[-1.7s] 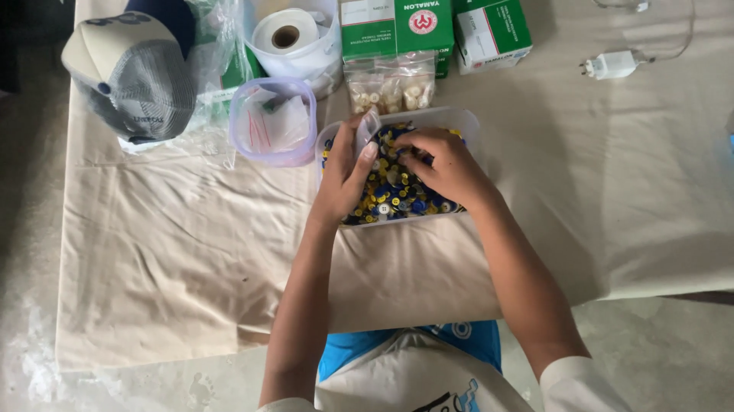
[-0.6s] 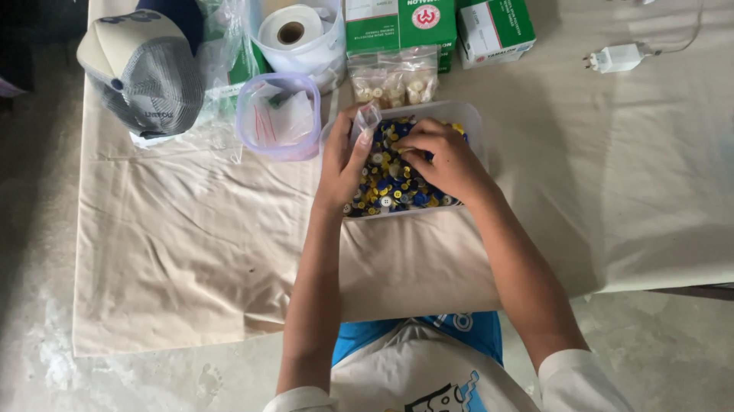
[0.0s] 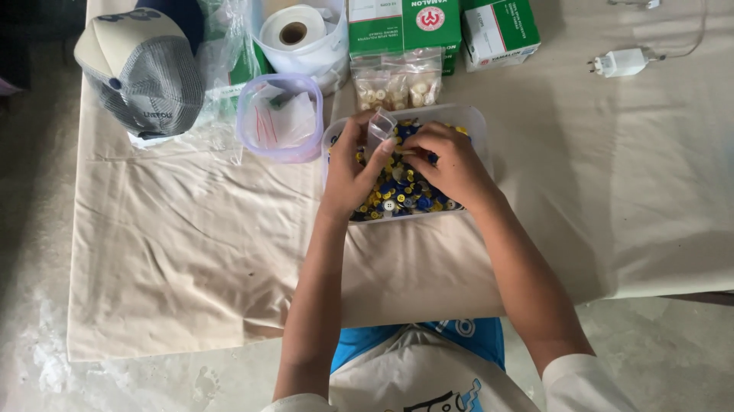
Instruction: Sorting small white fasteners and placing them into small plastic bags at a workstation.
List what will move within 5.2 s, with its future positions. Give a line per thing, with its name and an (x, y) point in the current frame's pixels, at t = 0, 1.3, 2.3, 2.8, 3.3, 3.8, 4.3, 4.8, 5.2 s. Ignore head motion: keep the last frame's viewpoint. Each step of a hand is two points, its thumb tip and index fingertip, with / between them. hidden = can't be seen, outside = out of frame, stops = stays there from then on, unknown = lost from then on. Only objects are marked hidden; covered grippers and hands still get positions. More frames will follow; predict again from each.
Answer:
small clear zip bag of white buttons: (381, 129) (398, 148) (412, 129) (398, 121) (365, 103) (358, 100) (362, 101) (362, 106) (378, 120)
small white button: hidden hidden hidden hidden (418, 140) (420, 145) (435, 141) hidden hidden
left hand: (389, 141)/(384, 114) (418, 159)/(401, 129) (410, 150)/(396, 139) (400, 143)/(385, 158) (376, 127)/(374, 139) (368, 126)/(362, 142) (373, 127)/(364, 143) (376, 126)/(369, 136) (379, 140)/(375, 148)
right hand: (409, 148)/(401, 144) (422, 134)/(413, 128) (406, 150)/(408, 156) (402, 147)/(408, 147) (432, 134)/(433, 128) (421, 149)/(411, 135) (435, 138)/(420, 139) (405, 164)/(404, 167) (419, 137)/(416, 140)

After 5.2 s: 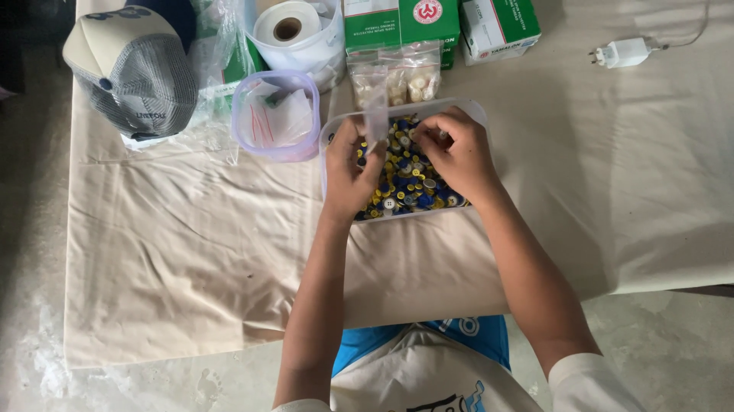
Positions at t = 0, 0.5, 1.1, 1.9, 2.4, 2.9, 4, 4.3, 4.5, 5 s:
small clear zip bag of white buttons: (376, 117) (389, 124) (400, 144) (394, 137) (399, 147) (401, 141) (383, 152) (393, 135) (409, 120) (415, 130)
left hand: (378, 137)/(374, 145) (398, 141)/(380, 103) (400, 156)/(399, 137) (402, 144)/(403, 121) (420, 154)/(413, 134) (419, 147)/(408, 127) (406, 152)/(380, 159) (412, 153)/(386, 134) (407, 144)/(396, 139) (411, 151)/(399, 146)
right hand: (419, 133)/(416, 136) (417, 138)/(418, 135) (420, 140)/(416, 139) (416, 131)/(415, 129) (421, 131)/(410, 121) (441, 118)/(421, 112) (389, 165)/(389, 167) (400, 150)/(403, 157) (413, 135)/(419, 147) (409, 144)/(410, 150)

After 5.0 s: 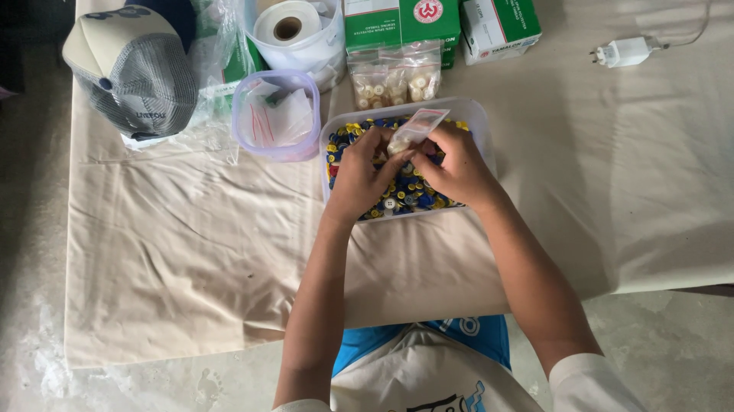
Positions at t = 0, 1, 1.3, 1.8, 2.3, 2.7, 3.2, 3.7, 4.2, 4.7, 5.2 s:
small clear zip bag of white buttons: (415, 130) (404, 132) (392, 146) (393, 117) (406, 132) (405, 145) (403, 145) (402, 136) (400, 141) (402, 120) (385, 114)
left hand: (411, 151)/(399, 147) (408, 148)/(392, 155) (399, 145)/(401, 145) (400, 140)/(379, 156) (408, 141)/(389, 150) (397, 141)/(389, 147) (396, 143)/(387, 151) (413, 149)/(399, 151) (402, 145)/(398, 149) (407, 148)/(396, 152) (388, 139)/(385, 147)
right hand: (409, 145)/(410, 151) (408, 144)/(398, 135) (416, 134)/(407, 123) (407, 145)/(402, 132) (409, 140)/(405, 141) (413, 144)/(403, 134) (400, 154)/(394, 153) (416, 147)/(427, 156) (412, 142)/(415, 145) (415, 132)/(424, 149) (410, 145)/(405, 124)

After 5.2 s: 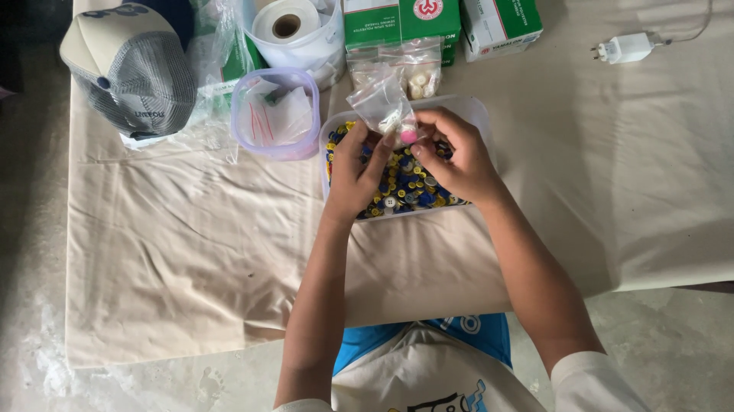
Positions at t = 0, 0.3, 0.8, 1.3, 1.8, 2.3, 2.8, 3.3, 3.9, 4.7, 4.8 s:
small clear zip bag of white buttons: (384, 111) (386, 112) (392, 142) (402, 157) (408, 160) (412, 164) (416, 164) (402, 125) (392, 153) (383, 132) (387, 133)
left hand: (387, 136)/(385, 144) (396, 138)/(397, 143) (397, 142)/(398, 134) (397, 158)/(403, 142) (399, 158)/(406, 143) (403, 162)/(409, 143) (388, 161)/(408, 143) (405, 143)/(388, 151) (407, 142)/(408, 137) (402, 137)/(391, 138) (403, 136)/(393, 153)
right hand: (409, 143)/(405, 122) (404, 145)/(407, 134) (416, 137)/(408, 132) (416, 147)/(413, 134) (417, 149)/(413, 138) (423, 147)/(424, 132) (415, 148)/(425, 134) (415, 138)/(421, 122) (415, 141)/(410, 139) (406, 152)/(404, 130) (411, 150)/(410, 136)

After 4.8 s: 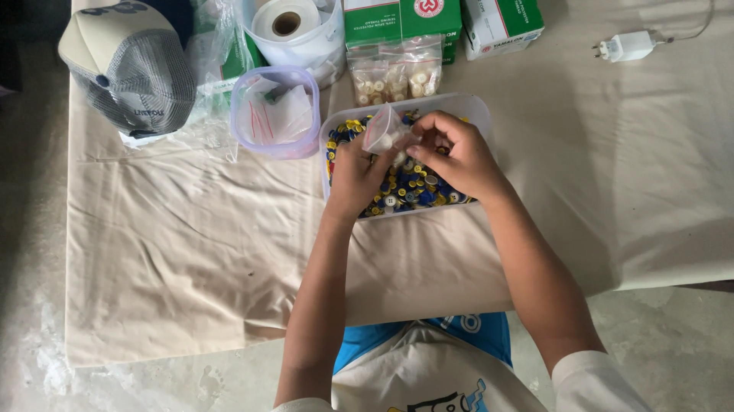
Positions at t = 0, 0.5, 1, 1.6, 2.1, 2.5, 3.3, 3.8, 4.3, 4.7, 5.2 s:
small clear zip bag of white buttons: (388, 132) (400, 136) (405, 136) (427, 117) (388, 118) (365, 112) (366, 109) (368, 109) (370, 111) (356, 108) (360, 107)
left hand: (404, 134)/(394, 151) (407, 147)/(397, 130) (407, 146)/(401, 128) (412, 147)/(400, 148) (392, 134)/(375, 146) (369, 119)/(363, 132) (383, 121)/(376, 127) (386, 122)/(377, 129) (380, 120)/(372, 130) (362, 117)/(359, 125) (367, 119)/(360, 121)
right hand: (412, 148)/(411, 134) (400, 160)/(403, 152) (402, 157)/(410, 159) (425, 118)/(428, 118) (412, 147)/(410, 134) (402, 158)/(407, 132) (416, 136)/(411, 132) (420, 132)/(412, 126) (416, 151)/(407, 144) (404, 153)/(393, 155) (411, 145)/(402, 136)

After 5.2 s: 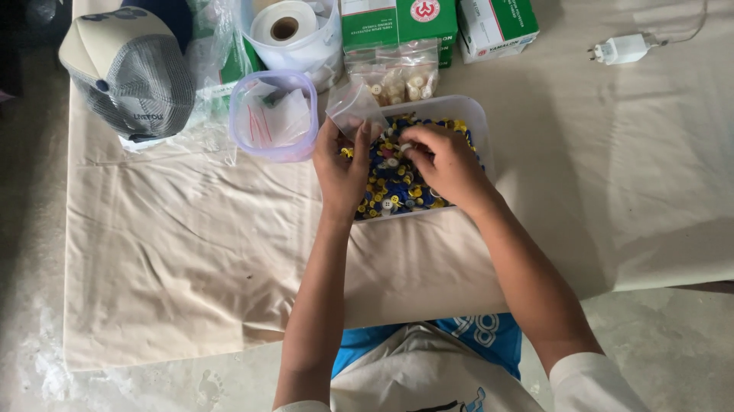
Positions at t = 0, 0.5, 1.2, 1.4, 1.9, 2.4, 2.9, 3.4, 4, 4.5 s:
small clear zip bag of white buttons: (357, 111) (385, 127) (393, 147) (394, 149) (389, 145) (385, 142) (380, 139) (377, 137) (379, 139) (381, 143)
left hand: (364, 122)/(357, 124) (385, 142)/(379, 142) (396, 149)/(402, 136) (408, 151)/(403, 153) (399, 144)/(398, 151) (395, 143)/(395, 144) (393, 140)/(390, 146) (392, 141)/(391, 147) (397, 140)/(394, 148) (398, 143)/(392, 152)
right hand: (408, 148)/(399, 138) (409, 139)/(403, 138) (421, 137)/(411, 144) (422, 139)/(411, 144) (416, 138)/(407, 133) (408, 142)/(402, 130) (404, 140)/(403, 133) (406, 143)/(399, 133) (407, 144)/(402, 134) (403, 150)/(406, 146)

